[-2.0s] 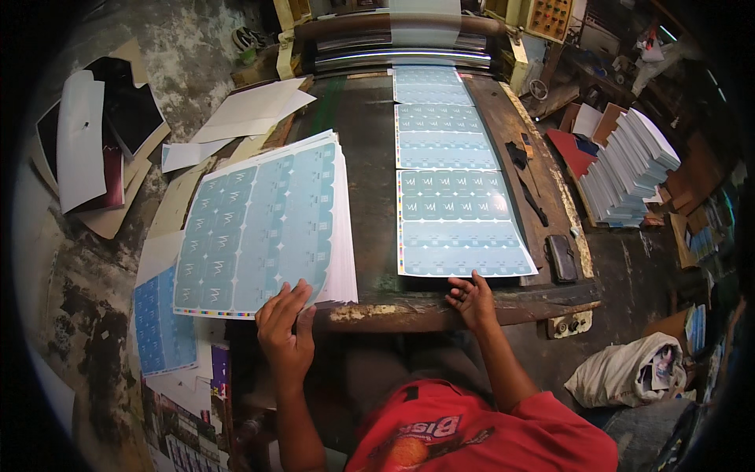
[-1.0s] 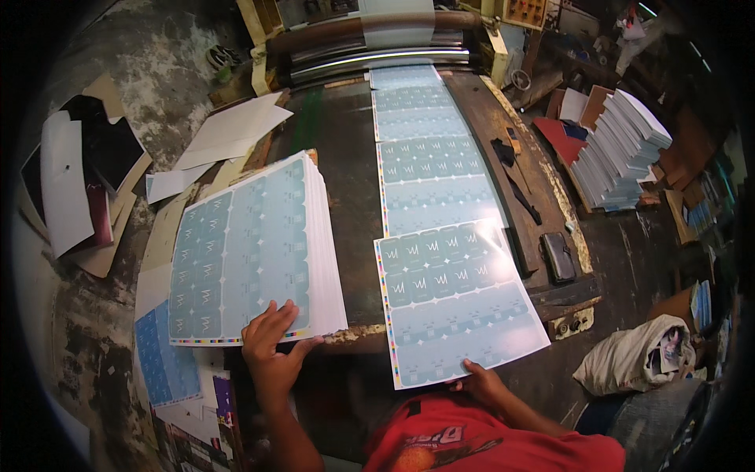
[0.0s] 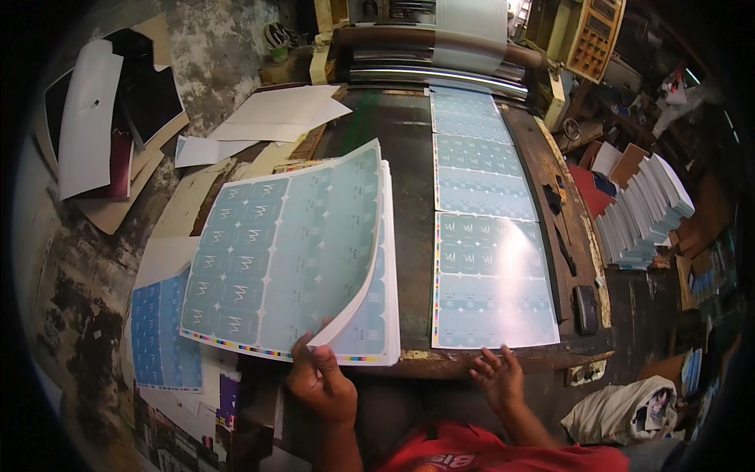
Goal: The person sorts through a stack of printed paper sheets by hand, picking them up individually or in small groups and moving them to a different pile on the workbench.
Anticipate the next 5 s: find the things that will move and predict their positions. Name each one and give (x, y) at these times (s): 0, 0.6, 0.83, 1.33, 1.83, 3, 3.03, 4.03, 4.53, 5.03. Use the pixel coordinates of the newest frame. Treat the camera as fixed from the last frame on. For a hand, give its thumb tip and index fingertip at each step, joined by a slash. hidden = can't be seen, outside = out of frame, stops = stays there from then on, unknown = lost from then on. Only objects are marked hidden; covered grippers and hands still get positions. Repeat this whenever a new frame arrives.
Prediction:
blue printed sheet: (492, 278) (492, 278) (492, 278) (492, 214) (633, 198) stops
blue printed sheet: (283, 254) (268, 276) (273, 271) (301, 281) (523, 284) (502, 240) (502, 239) (595, 232) stops
blue printed sheet: hidden hidden hidden hidden (296, 284) (268, 283) (263, 287) (501, 330) (501, 274) (495, 250)
blue printed sheet: hidden hidden hidden hidden hidden (355, 274) (355, 274) (355, 274) (310, 281) (284, 281)
left hand: (317, 346)/(324, 337) (345, 331)/(341, 352) (357, 337)/(351, 339) (351, 358)/(346, 347) (427, 392)/(423, 363) (295, 342)/(307, 327) (291, 344)/(303, 328) (389, 372)/(378, 346) (364, 362)/(354, 341) (307, 360)/(316, 344)
right hand: (508, 348)/(495, 342) (302, 182)/(311, 152) (337, 178)/(348, 148) (518, 254)/(527, 245) (499, 329)/(479, 331) (495, 278)/(475, 281) (497, 277)/(477, 279) (483, 384)/(470, 385) (494, 317)/(474, 323) (488, 302)/(474, 299)

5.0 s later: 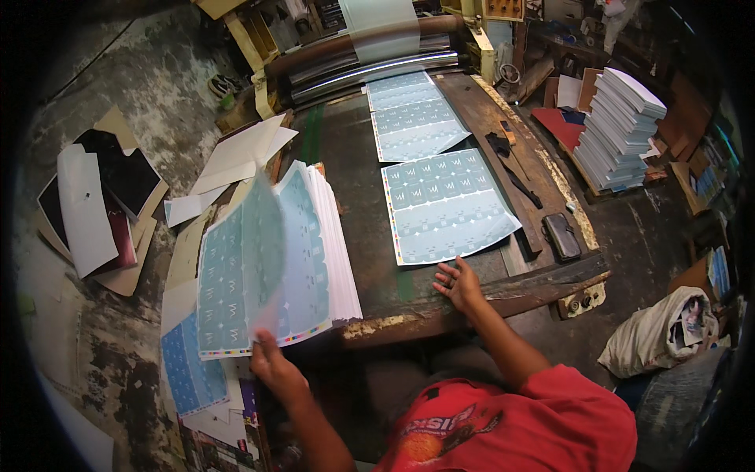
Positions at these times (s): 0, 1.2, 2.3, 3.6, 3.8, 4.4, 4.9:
blue printed sheet: (445, 206) (394, 97) stops
blue printed sheet: (242, 269) (456, 251) (412, 88) stops
blue printed sheet: (304, 260) (257, 266) (436, 259) (446, 230) (438, 95) stops
blue printed sheet: hidden hidden (256, 267) (261, 265) (259, 266) (302, 244) (461, 280)
left hand: (272, 326)/(283, 316) (310, 318)/(311, 308) (372, 346)/(347, 317) (329, 322)/(314, 308) (322, 318)/(312, 308) (341, 337)/(334, 334) (417, 353)/(425, 346)
right hand: (457, 256)/(447, 259) (474, 301)/(456, 313) (468, 319)/(460, 320) (477, 295)/(461, 301) (476, 297)/(466, 294) (473, 294)/(447, 287) (496, 336)/(483, 338)

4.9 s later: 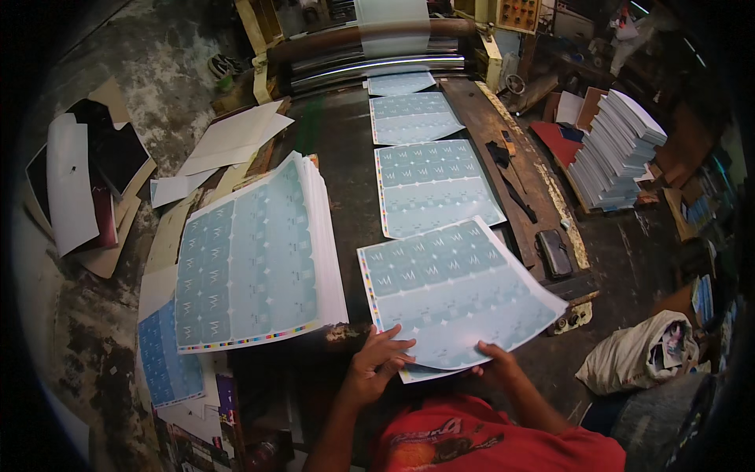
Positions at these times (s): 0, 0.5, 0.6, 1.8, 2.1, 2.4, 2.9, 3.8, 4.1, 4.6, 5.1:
blue printed sheet: (454, 293) (446, 284) (456, 278) (452, 245) (461, 265) (465, 279) (459, 261) (404, 109) stops
blue printed sheet: (427, 372) (432, 357) (437, 219) (438, 178) (406, 118) stops
blue printed sheet: (242, 262) (242, 262) (242, 262) (242, 262) (242, 262) (242, 262) (246, 258) (227, 260) (365, 242) (460, 295) (442, 266)
blue printed sheet: hidden hidden hidden hidden hidden hidden hidden (295, 252) (295, 252) (295, 252) (229, 289)
left hand: (404, 363)/(412, 357) (394, 334)/(402, 326) (398, 325)/(408, 317) (396, 283)/(402, 278) (406, 313)/(404, 317) (411, 352)/(405, 337) (321, 328)/(303, 310) (262, 324)/(272, 314) (378, 380)/(376, 362) (325, 328)/(306, 306) (336, 323)/(310, 310)
right hand: (482, 349)/(468, 350) (462, 364)/(447, 356) (457, 339)/(442, 340) (446, 299)/(435, 296) (456, 330)/(444, 335) (457, 343)/(444, 349) (461, 317)/(441, 326) (457, 304)/(444, 295) (462, 318)/(437, 300) (465, 356)/(455, 358) (481, 304)/(467, 308)

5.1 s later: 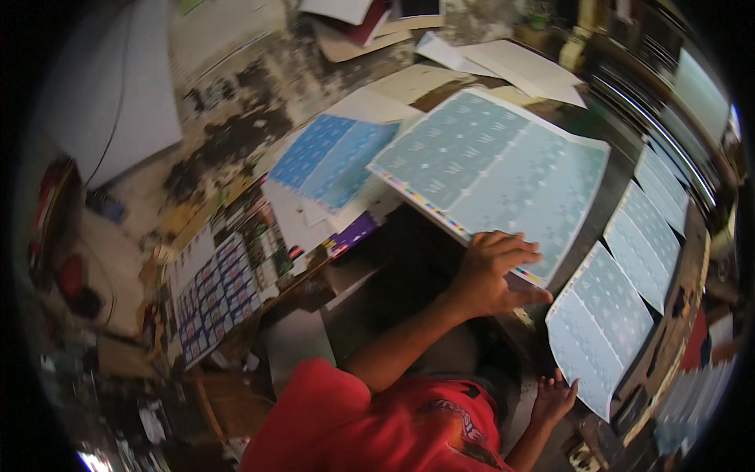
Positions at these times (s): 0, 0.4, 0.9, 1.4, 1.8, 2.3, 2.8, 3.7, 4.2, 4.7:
blue printed sheet: (597, 327) (656, 245) stops
blue printed sheet: (490, 177) (482, 176) (476, 165) (610, 322) (594, 356) (624, 334) (639, 312) (738, 238) stops
blue printed sheet: hidden hidden (490, 171) (490, 171) (490, 171) (504, 168) (500, 164) (583, 349) (594, 340) (658, 268)
left hand: (545, 290)/(533, 260) (550, 264)/(538, 255) (531, 233)/(533, 233) (545, 392)/(556, 370) (525, 280)/(535, 249) (527, 263)/(525, 252) (500, 228)/(505, 230) (520, 282)/(524, 249) (521, 261)/(520, 250) (526, 264)/(524, 251)
right hand: (579, 380)/(568, 371) (583, 378)/(580, 367) (578, 375)/(576, 359) (590, 387)/(583, 366) (533, 399)/(521, 394) (572, 367)/(558, 360) (583, 356)/(577, 347) (537, 394)/(527, 387) (555, 389)/(540, 379) (538, 369)/(537, 353)

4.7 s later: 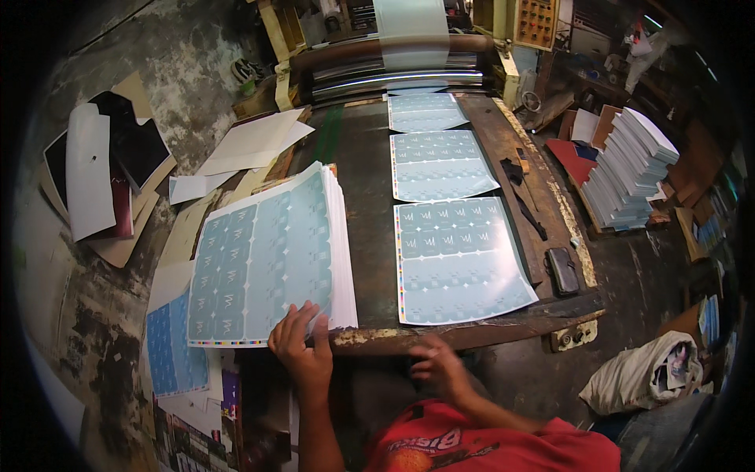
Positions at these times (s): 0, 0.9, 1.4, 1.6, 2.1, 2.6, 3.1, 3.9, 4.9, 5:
blue printed sheet: (257, 260) (452, 292) (468, 311) (471, 297) (462, 261) (462, 233) (456, 211) (443, 115) stops
blue printed sheet: hidden (258, 261) (258, 261) (258, 261) (258, 261) (258, 261) (261, 257) (444, 265) (472, 229) (465, 169)
blue printed sheet: hidden hidden hidden hidden hidden hidden hidden (258, 249) (279, 236) (295, 214)
left hand: (322, 318)/(315, 310) (398, 377)/(404, 365) (405, 379)/(409, 370) (408, 365)/(413, 356) (406, 326)/(412, 315) (396, 409)/(407, 383) (325, 321)/(322, 302) (357, 333)/(332, 297) (272, 299)/(271, 290) (294, 299)/(291, 284)
right hand: (435, 355)/(427, 342) outside outside outside outside (392, 276)/(384, 259) (472, 236)/(477, 226) (462, 323)/(453, 325) (464, 274)/(453, 279) (499, 274)/(493, 274)

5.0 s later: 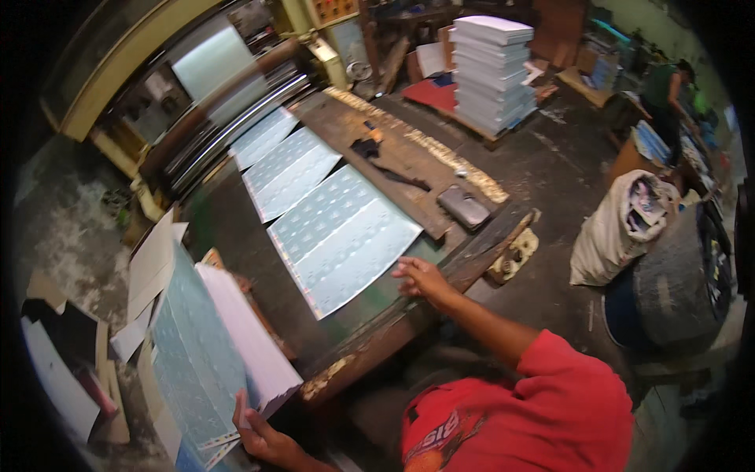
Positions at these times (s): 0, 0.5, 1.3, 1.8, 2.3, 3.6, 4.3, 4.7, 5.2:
blue printed sheet: (195, 354) (368, 308) (362, 267) (353, 264) stops
blue printed sheet: hidden (203, 375) (203, 375) (203, 375) (226, 384) (315, 346) (351, 268) (313, 287) (313, 287)
blue printed sheet: hidden hidden hidden hidden hidden (248, 426) (235, 413) (303, 353) (373, 325)
phone in dark flip case: (464, 206) (453, 204) (451, 207) (453, 221) (458, 234) (467, 233) stops
left hand: (247, 408)/(239, 397) (369, 402)/(364, 395) (351, 356)/(349, 348) (320, 398)/(304, 383) (303, 415)/(281, 408) (370, 415)/(367, 396) (294, 432)/(289, 423) (364, 433)/(368, 414) (349, 414)/(340, 399)
right hand: (401, 262)/(398, 263) (459, 197)/(477, 199) (455, 232)/(465, 216) (459, 244)/(465, 221) (464, 254)/(471, 230) (385, 345)/(378, 348) (377, 284)/(368, 299) (393, 318)/(367, 332) (415, 359)/(413, 366)

